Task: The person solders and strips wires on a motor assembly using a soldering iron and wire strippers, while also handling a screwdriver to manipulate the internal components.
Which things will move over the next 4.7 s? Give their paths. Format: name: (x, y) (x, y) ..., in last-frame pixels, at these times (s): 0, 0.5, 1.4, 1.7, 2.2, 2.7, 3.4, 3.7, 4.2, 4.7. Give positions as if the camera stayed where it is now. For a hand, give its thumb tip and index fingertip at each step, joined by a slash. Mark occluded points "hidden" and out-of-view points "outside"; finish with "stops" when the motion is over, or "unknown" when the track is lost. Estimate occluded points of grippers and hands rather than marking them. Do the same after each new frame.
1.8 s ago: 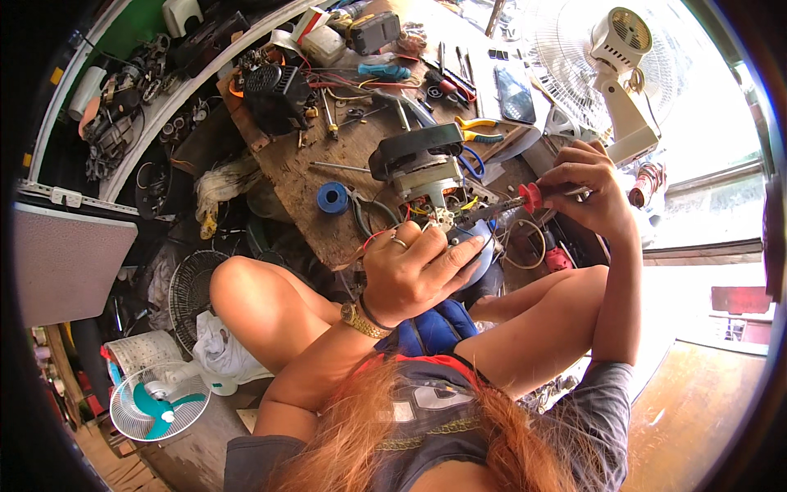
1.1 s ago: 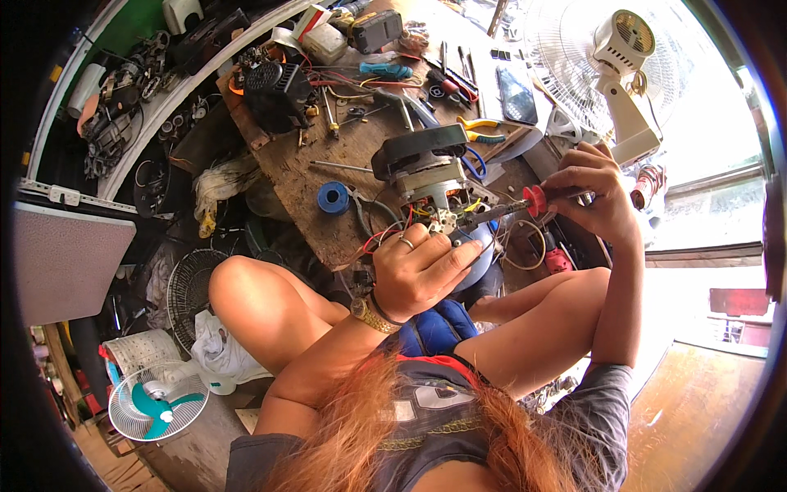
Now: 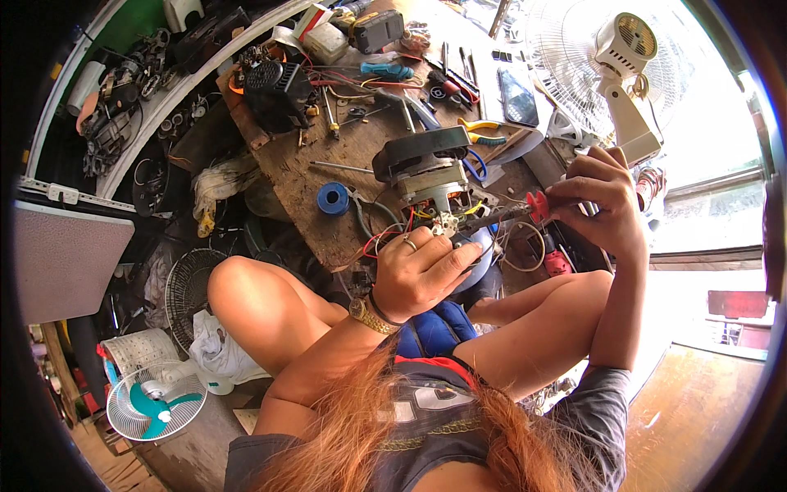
red-handled soldering iron: (536, 207) (539, 208) (531, 192) stops
right hand: (555, 220)/(555, 195) (557, 221)/(558, 196) (556, 186)/(553, 174) (554, 185)/(551, 173) (559, 186)/(552, 173) (560, 188)/(553, 176) (554, 192)/(558, 181) (556, 193)/(558, 181) (556, 190)/(556, 179) (549, 194)/(554, 179)

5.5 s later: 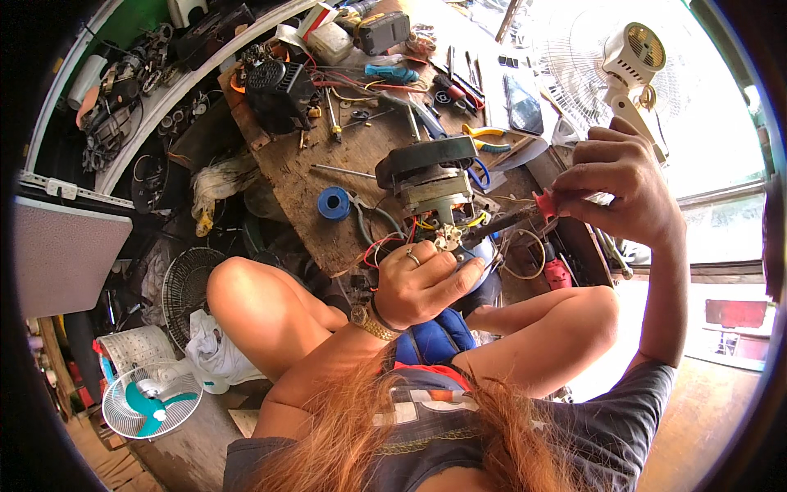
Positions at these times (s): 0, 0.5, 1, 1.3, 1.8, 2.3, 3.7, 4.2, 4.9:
red-handled soldering iron: (545, 205) (540, 211) (545, 214) (541, 215) (537, 214) (609, 156) (273, 172) (309, 189) (436, 243)
yellow-handled long-nose pliers: (475, 137) (475, 137) (475, 137) (475, 137) (475, 137) (475, 137) (475, 137) (480, 132) (592, 239)
left hand: (465, 270)/(482, 260) (464, 270)/(481, 260) (466, 271)/(482, 261) (466, 271)/(481, 261) (467, 271)/(483, 261) (472, 287)/(465, 270) (275, 191)/(308, 187) (304, 211)/(332, 208) (425, 268)/(424, 250)
right hand: (570, 202)/(565, 189) (566, 210)/(562, 195) (568, 224)/(569, 199) (565, 226)/(567, 201) (564, 224)/(566, 200) (617, 178)/(613, 155) (503, 141)/(499, 128) (492, 151)/(492, 130) (559, 258)/(555, 233)

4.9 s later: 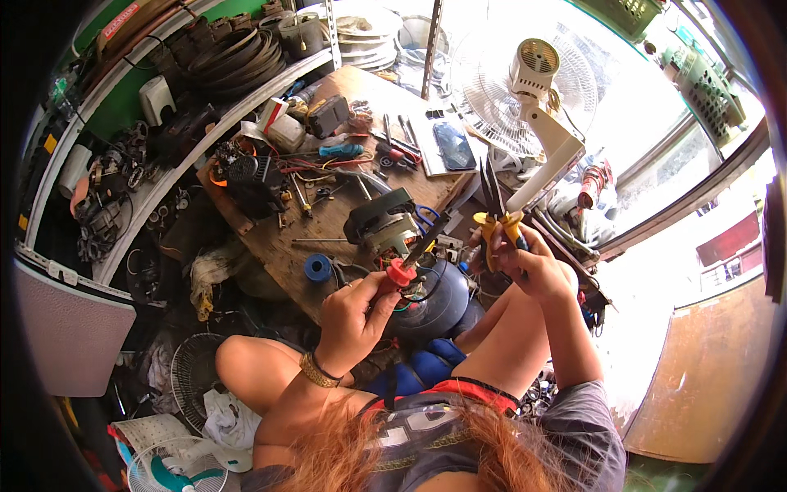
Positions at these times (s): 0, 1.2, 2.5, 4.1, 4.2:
red-handled soldering iron: (401, 272) (413, 282) stops
yellow-handled long-nose pliers: (499, 224) (485, 250) (482, 250) (502, 245) (503, 246)
right hand: (501, 255)/(491, 237) (488, 281)/(479, 240) (492, 276)/(485, 254) (496, 268)/(489, 241) (494, 269)/(489, 243)

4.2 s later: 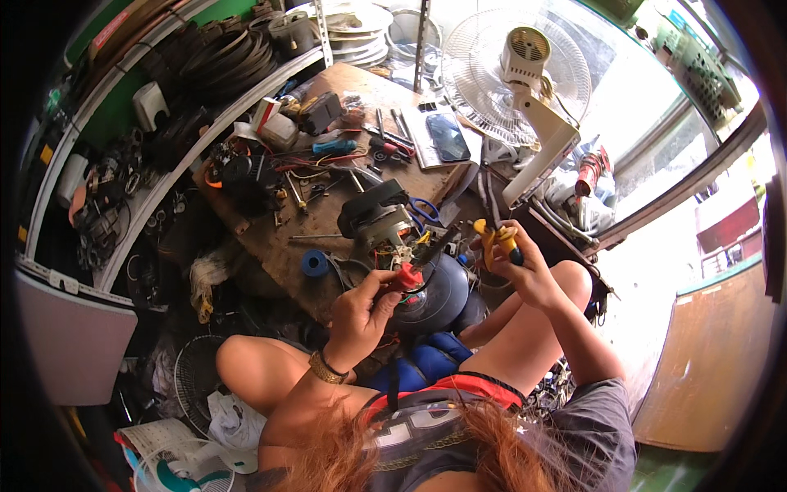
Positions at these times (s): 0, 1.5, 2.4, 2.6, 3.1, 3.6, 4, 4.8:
red-handled soldering iron: (409, 276) (398, 279) (401, 278) (402, 279) (402, 277) (402, 278) (400, 278) (358, 273)
yellow-handled long-nose pliers: (496, 234) (469, 242) (469, 238) (468, 237) (465, 237) (466, 237) (465, 236) (431, 186)
left hand: (400, 292)/(399, 276) (393, 294)/(386, 280) (396, 291)/(390, 284) (395, 293)/(390, 284) (397, 292)/(388, 287) (398, 294)/(389, 286) (392, 292)/(388, 286) (349, 298)/(359, 279)
right hand: (491, 259)/(485, 233) (473, 275)/(462, 247) (477, 267)/(467, 248) (476, 269)/(462, 247) (478, 269)/(466, 247) (472, 267)/(459, 243) (471, 267)/(459, 245) (445, 203)/(440, 184)

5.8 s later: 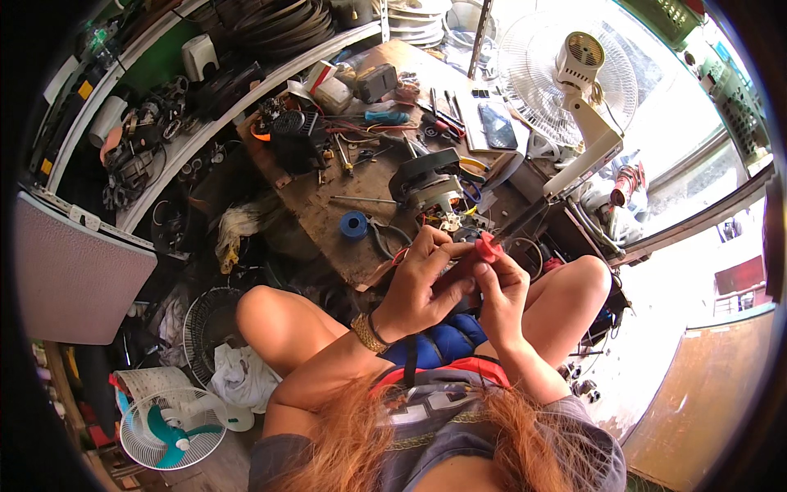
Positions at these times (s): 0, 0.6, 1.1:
red-handled soldering iron: (487, 248) (598, 150) (512, 170)
left hand: (470, 281)/(472, 246) (457, 230)/(437, 223) (447, 230)/(440, 226)
right hand: (480, 260)/(475, 241) (595, 172)/(591, 153) (535, 169)/(515, 150)

